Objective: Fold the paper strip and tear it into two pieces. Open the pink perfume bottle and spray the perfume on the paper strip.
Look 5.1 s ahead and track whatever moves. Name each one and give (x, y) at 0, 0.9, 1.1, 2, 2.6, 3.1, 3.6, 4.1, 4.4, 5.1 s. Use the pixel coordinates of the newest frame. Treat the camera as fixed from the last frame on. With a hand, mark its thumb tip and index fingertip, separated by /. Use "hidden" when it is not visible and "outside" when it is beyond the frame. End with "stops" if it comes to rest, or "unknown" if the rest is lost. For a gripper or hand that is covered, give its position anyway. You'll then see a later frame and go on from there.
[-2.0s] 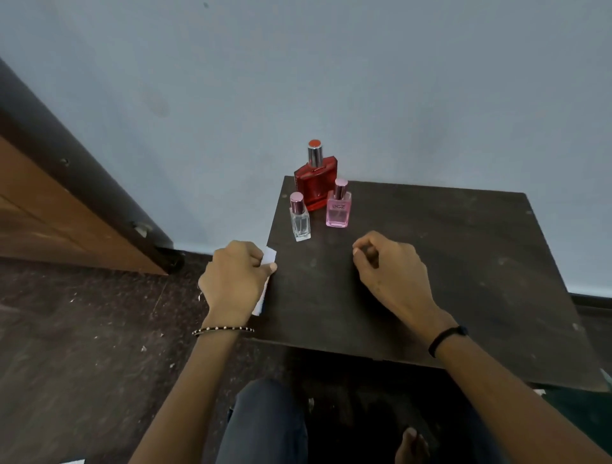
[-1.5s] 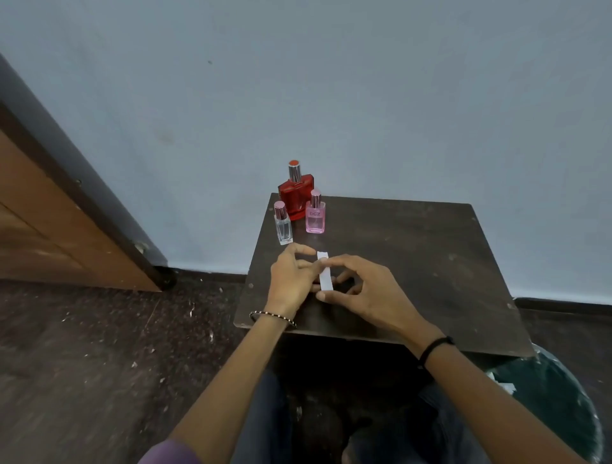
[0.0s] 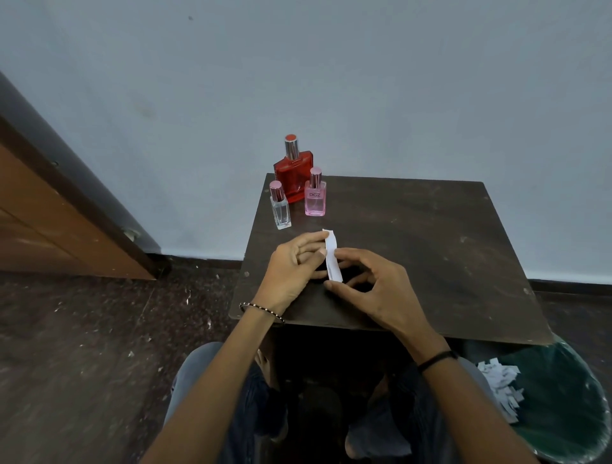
stack of white paper strips: (332, 257) (333, 254) (334, 254) (333, 270) (333, 258) (336, 258) (333, 267) (330, 277) stops
white paper strip: hidden hidden hidden (344, 248) (355, 250) (350, 241) (356, 237) (327, 242) (321, 242) (363, 202)
pink perfume bottle: (315, 200) (315, 200) (315, 200) (315, 200) (315, 200) (315, 200) (315, 200) (315, 200) (316, 195) (383, 221)
slim pink metallic cap: (316, 177) (316, 177) (316, 177) (316, 177) (316, 177) (316, 177) (316, 177) (316, 177) (315, 178) (378, 183)
left hand: (324, 251)/(328, 233) (326, 256)/(330, 236) (328, 260)/(328, 237) (341, 261)/(337, 248) (329, 276)/(326, 263) (325, 277)/(321, 258) (340, 236)/(341, 250) (318, 224)/(314, 215) (313, 225)/(318, 217) (361, 181)/(374, 184)
right hand: (331, 282)/(337, 251) (343, 266)/(340, 258) (348, 262)/(346, 263) (341, 264)/(344, 240) (343, 247)/(340, 247) (358, 234)/(356, 241) (362, 237)/(356, 233) (346, 212)/(347, 200) (296, 199)/(309, 181) (371, 201)/(362, 202)

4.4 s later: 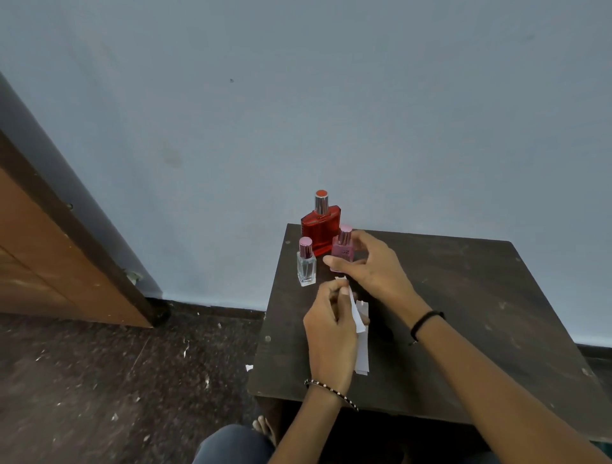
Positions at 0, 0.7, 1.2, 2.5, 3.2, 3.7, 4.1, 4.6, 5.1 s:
white paper strip: (354, 306) (400, 263) (381, 270) (383, 269) (382, 269) (388, 268) (396, 258) (393, 258) (387, 256)
pink perfume bottle: (343, 251) (423, 284) (415, 290) (401, 291) (398, 292) (428, 279) (435, 286) (433, 286) (406, 287)
slim pink metallic cap: (345, 234) (420, 245) (395, 245) (385, 250) (383, 252) (385, 247) (395, 242) (393, 242) (390, 246)
left hand: (345, 286)/(350, 278) (398, 242)/(411, 245) (397, 242)/(399, 240) (385, 243)/(389, 248) (382, 246)/(386, 251) (382, 243)/(383, 243) (388, 240)/(390, 236) (388, 240)/(387, 235) (387, 241)/(388, 241)
right hand: (326, 256)/(337, 236) (411, 264)/(398, 264) (400, 276)/(393, 278) (380, 286)/(389, 254) (375, 287)/(385, 259) (402, 288)/(428, 257) (422, 268)/(421, 270) (427, 265)/(419, 286) (393, 283)/(390, 262)

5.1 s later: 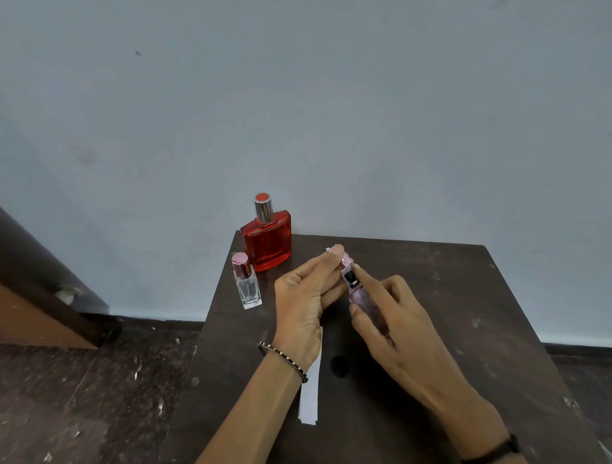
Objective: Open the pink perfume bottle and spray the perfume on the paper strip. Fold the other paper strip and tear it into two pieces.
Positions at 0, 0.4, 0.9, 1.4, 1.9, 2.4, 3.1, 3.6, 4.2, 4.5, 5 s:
white paper strip: (342, 273) (348, 272) (361, 249) (361, 263) (361, 275) (358, 267) (359, 274) stops
pink perfume bottle: (366, 308) (395, 302) (380, 303) (377, 296) (417, 276) (384, 239) (363, 234) (362, 237) stops
slim pink metallic cap: (345, 260) (344, 254) (361, 260) (366, 260) (412, 234) (384, 201) (371, 210) (370, 213) stops
left hand: (342, 254)/(346, 253) (338, 250)/(340, 246) (356, 255)/(363, 259) (361, 252)/(370, 263) (365, 272)/(362, 250) (365, 265)/(353, 244) (354, 261)/(353, 248) (354, 264)/(347, 256) (337, 283)/(344, 279) (297, 324)/(323, 317) (296, 344)/(325, 335)
right hand: (349, 306)/(347, 278) (386, 283)/(381, 283) (384, 277)/(366, 284) (386, 262)/(374, 276) (416, 253)/(390, 274) (385, 221)/(386, 218) (369, 231)/(374, 219) (365, 240)/(374, 223) (373, 275)/(390, 246) (316, 368)/(317, 337) (299, 436)/(299, 372)

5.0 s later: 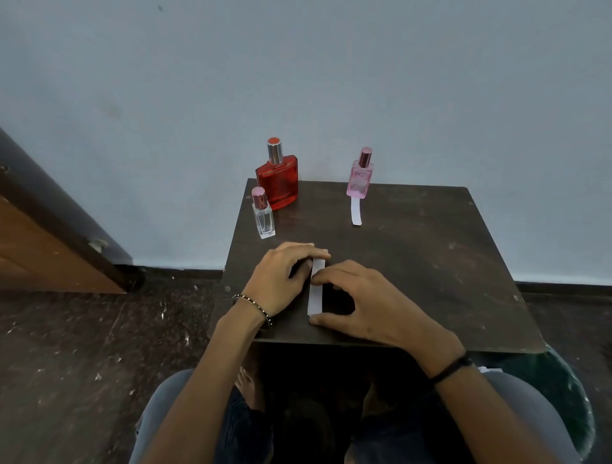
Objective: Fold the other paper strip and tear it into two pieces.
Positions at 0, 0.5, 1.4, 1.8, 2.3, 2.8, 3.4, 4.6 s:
stack of white paper strips: (317, 289) (315, 289) (316, 288) (317, 288) (317, 288) (316, 289) (326, 299) (318, 290)
white paper strip: hidden hidden hidden hidden hidden hidden (323, 279) (341, 258)
left hand: (305, 262)/(328, 254) (306, 263)/(328, 253) (298, 264)/(326, 252) (297, 264)/(325, 247) (301, 266)/(324, 247) (298, 265)/(323, 246) (315, 270)/(321, 250) (317, 270)/(319, 254)
right hand: (311, 315)/(308, 277) (323, 293)/(316, 276) (315, 304)/(312, 273) (321, 297)/(316, 280) (319, 310)/(309, 279) (322, 287)/(317, 274) (326, 281)/(326, 258) (356, 232)/(331, 259)

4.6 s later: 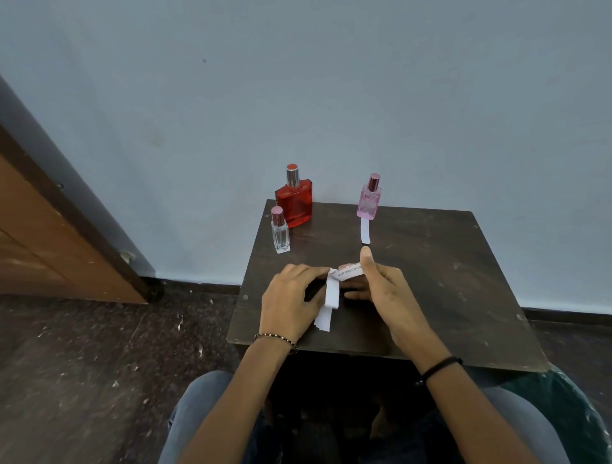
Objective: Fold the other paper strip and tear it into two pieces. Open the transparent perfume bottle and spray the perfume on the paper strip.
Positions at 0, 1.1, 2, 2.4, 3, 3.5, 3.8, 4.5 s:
white paper strip: (349, 272) (344, 271) (334, 263) (305, 265) (314, 284) (349, 225) (349, 227) (350, 233)
transparent perfume bottle: (280, 237) (280, 237) (280, 237) (280, 237) (309, 227) (369, 243) (364, 244) (381, 241)
wide pink metallic cap: (277, 215) (277, 215) (277, 215) (277, 215) (317, 202) (365, 212) (351, 214) (342, 207)
left hand: (327, 283)/(330, 269) (339, 298)/(337, 292) (316, 251)/(328, 261) (299, 260)/(295, 253) (302, 263)/(314, 257) (356, 200)/(369, 211) (354, 216)/(362, 213) (345, 210)/(355, 206)
right hand: (363, 248)/(340, 273) (339, 268)/(345, 277) (340, 268)/(337, 251) (316, 267)/(312, 246) (297, 221)/(305, 221) (354, 242)/(352, 239) (346, 240)/(347, 243) (348, 240)/(356, 243)

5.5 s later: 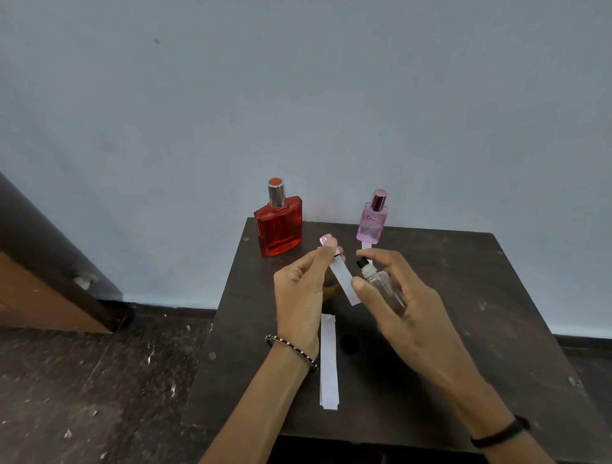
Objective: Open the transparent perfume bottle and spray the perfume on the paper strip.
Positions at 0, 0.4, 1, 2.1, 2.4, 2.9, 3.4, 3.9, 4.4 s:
white paper strip: (344, 278) (343, 274) (344, 273) (353, 274) (353, 269) (354, 272) (372, 280) (381, 290) (416, 269)
transparent perfume bottle: (384, 290) (370, 301) (367, 303) (377, 304) (372, 306) (413, 283) (398, 278) (408, 291) (468, 257)
wide pink metallic cap: (330, 244) (335, 244) (338, 245) (349, 244) (349, 243) (345, 239) (364, 242) (387, 249) (434, 225)
left hand: (336, 245)/(345, 248) (341, 247)/(352, 251) (343, 248)/(351, 250) (353, 253)/(361, 250) (354, 251)/(359, 250) (348, 246)/(354, 244) (368, 248)/(374, 248) (398, 247)/(401, 257) (413, 245)/(426, 242)
right hand: (355, 280)/(361, 253) (340, 296)/(344, 261) (339, 294)/(345, 257) (349, 301)/(356, 260) (345, 300)/(350, 255) (385, 293)/(410, 262) (395, 288)/(392, 265) (412, 276)/(400, 271) (477, 251)/(460, 236)

